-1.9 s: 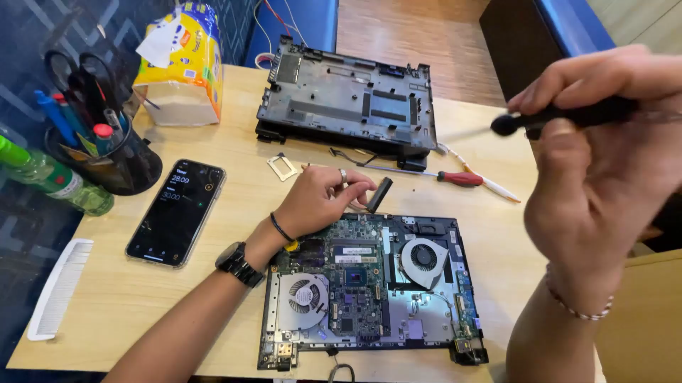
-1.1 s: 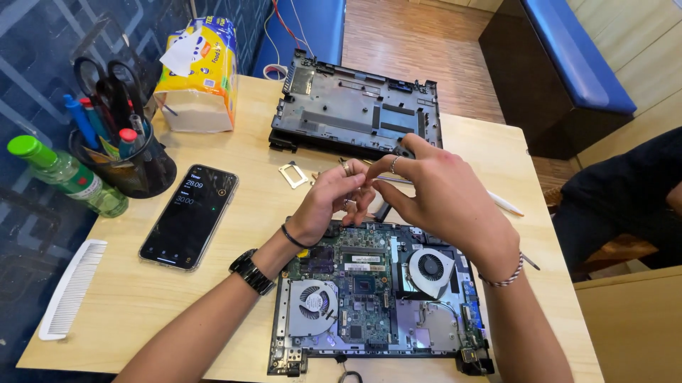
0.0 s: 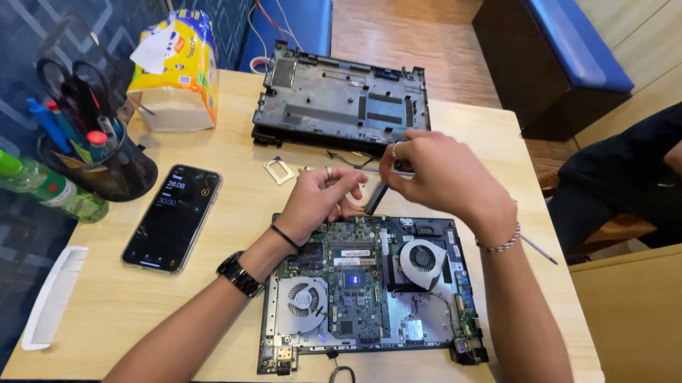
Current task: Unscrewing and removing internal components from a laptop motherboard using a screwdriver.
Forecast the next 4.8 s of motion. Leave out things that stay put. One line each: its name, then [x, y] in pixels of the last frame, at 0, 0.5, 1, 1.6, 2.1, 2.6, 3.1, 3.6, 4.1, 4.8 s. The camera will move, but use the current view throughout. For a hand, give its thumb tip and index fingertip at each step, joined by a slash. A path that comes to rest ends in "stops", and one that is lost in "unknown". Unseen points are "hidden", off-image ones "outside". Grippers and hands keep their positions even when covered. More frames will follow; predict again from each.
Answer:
black-handled screwdriver: [401, 157] [410, 118] [400, 131] [392, 135] [455, 123] [469, 124] [399, 116] [375, 131] [511, 211] [493, 215]
left hand: [359, 175]/[363, 179] [324, 149]/[332, 157] [339, 161]/[342, 170] [337, 157]/[339, 168] [372, 199]/[372, 178] [374, 200]/[372, 184] [352, 167]/[365, 172] [342, 157]/[354, 166] [330, 156]/[339, 164] [333, 162]/[339, 173]
right hand: [384, 181]/[393, 175] [399, 137]/[374, 130] [412, 98]/[409, 95] [396, 108]/[393, 105] [471, 76]/[480, 78] [491, 72]/[501, 74] [362, 160]/[364, 144] [342, 163]/[345, 155] [409, 193]/[406, 188] [484, 139]/[447, 97]

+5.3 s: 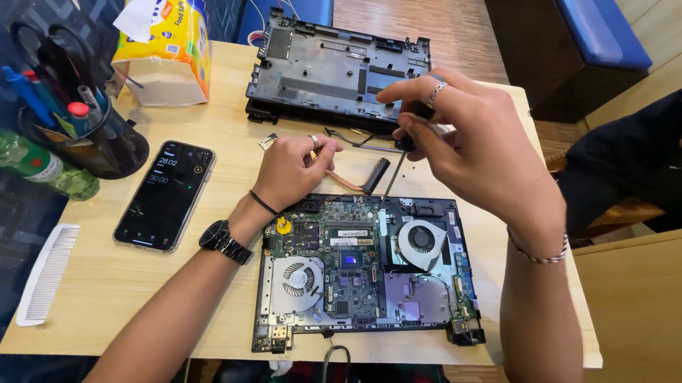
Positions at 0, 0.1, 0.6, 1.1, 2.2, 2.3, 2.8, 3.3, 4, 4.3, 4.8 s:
black-handled screwdriver: [407, 144] [408, 144] [408, 140] [411, 140] [431, 172] [421, 185] [421, 164] [425, 151] [417, 151] [420, 160] [425, 168]
left hand: [336, 146]/[337, 160] [336, 147]/[339, 161] [340, 149]/[343, 158] [368, 181]/[378, 167] [423, 185]/[419, 191] [422, 194]/[413, 196] [426, 193]/[397, 175] [416, 184]/[402, 178] [424, 192]/[399, 170] [420, 191]/[421, 185] [417, 192]/[417, 183]
right hand: [404, 119]/[386, 104] [405, 117]/[386, 106] [405, 111]/[389, 97] [415, 110]/[417, 91] [499, 168]/[439, 169] [469, 164]/[439, 176] [421, 147]/[432, 139] [414, 159]/[414, 128] [415, 161]/[420, 138] [422, 150]/[428, 112] [426, 155]/[431, 124]

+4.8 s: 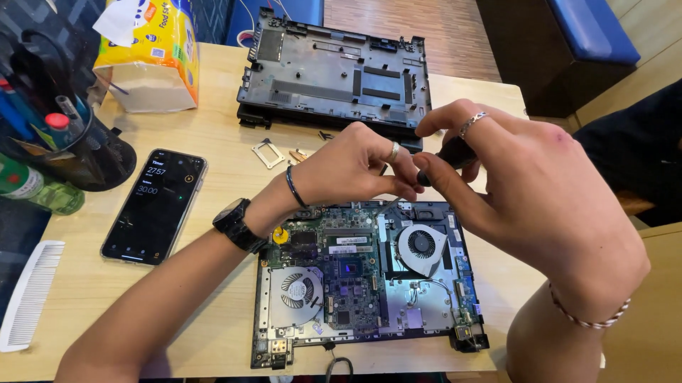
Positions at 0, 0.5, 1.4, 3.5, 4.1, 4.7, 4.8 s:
black-handled screwdriver: [426, 177] [426, 179] [419, 171] hidden [385, 190] [338, 219] [338, 219]
left hand: [417, 199]/[417, 189] [421, 216]/[394, 181] [422, 208]/[396, 188] [386, 123]/[384, 120] [402, 118]/[398, 124] [385, 70]/[379, 83] [387, 72]/[378, 88]
right hand: [428, 163]/[432, 131] [417, 167]/[425, 134] [411, 159]/[417, 121] unknown

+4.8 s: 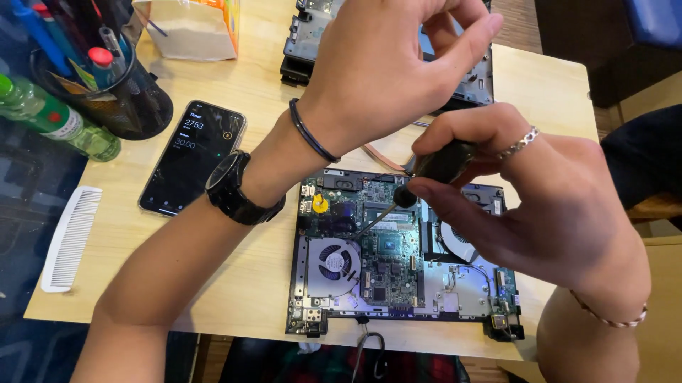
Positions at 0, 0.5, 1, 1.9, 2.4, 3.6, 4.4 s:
black-handled screwdriver: [406, 196] [407, 194] [412, 183] [418, 201] [406, 220] [410, 202] [407, 213]
left hand: [495, 24]/[472, 45] [494, 26]/[468, 48] [477, 20]/[458, 42] [387, 233]/[400, 208] [387, 249]/[387, 216] [401, 229]/[426, 227] [391, 239]/[418, 238]
right hand: [420, 181]/[436, 148] [419, 184]/[434, 156] [408, 171]/[440, 130] [404, 222]/[419, 154] [408, 238]/[424, 167] [431, 201]/[404, 166] [404, 221]/[401, 162]

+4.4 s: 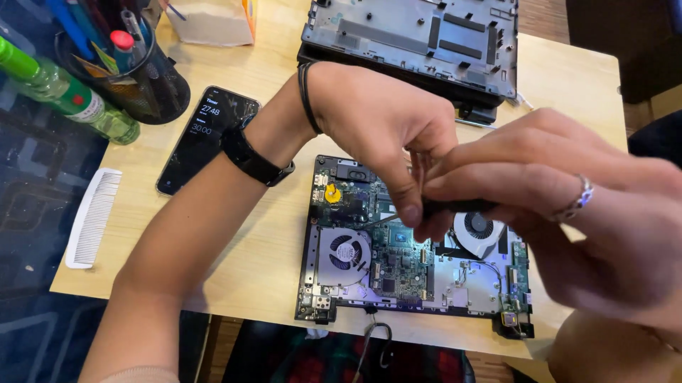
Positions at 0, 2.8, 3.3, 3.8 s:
left hand: [411, 234]/[439, 234] [424, 241]/[433, 215] [415, 243]/[435, 231] [423, 240]/[437, 231]

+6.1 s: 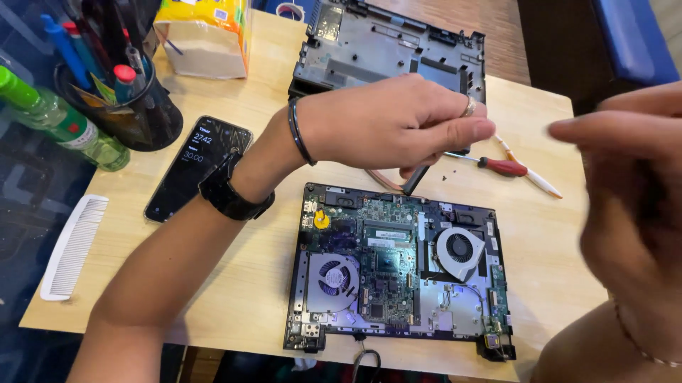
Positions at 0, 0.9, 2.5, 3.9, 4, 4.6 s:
black-handled screwdriver: hidden hidden [505, 211] [373, 221] [375, 222] [381, 222]
left hand: [489, 134]/[435, 151] [519, 130]/[500, 165] [462, 98]/[448, 105] [465, 84]/[450, 89] [466, 83]/[451, 85] [470, 92]/[451, 93]
right hand: [604, 140]/[566, 126] [494, 124]/[530, 127] [568, 178]/[551, 162] [390, 212]/[442, 216] [391, 211]/[450, 232] [397, 218]/[457, 244]

